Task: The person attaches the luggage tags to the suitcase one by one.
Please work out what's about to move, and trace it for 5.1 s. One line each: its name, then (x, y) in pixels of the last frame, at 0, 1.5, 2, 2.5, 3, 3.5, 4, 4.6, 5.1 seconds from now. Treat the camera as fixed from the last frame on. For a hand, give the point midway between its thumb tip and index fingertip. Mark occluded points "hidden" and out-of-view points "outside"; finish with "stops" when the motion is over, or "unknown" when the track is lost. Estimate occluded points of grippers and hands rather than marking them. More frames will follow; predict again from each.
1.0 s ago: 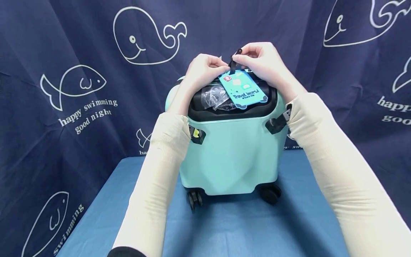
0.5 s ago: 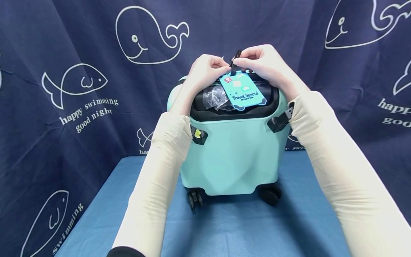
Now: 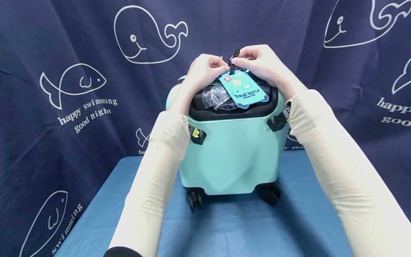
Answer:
right hand: (237, 62) (243, 52) (239, 53) (239, 57) (238, 60) (238, 61) (238, 61) (241, 64) (238, 60)

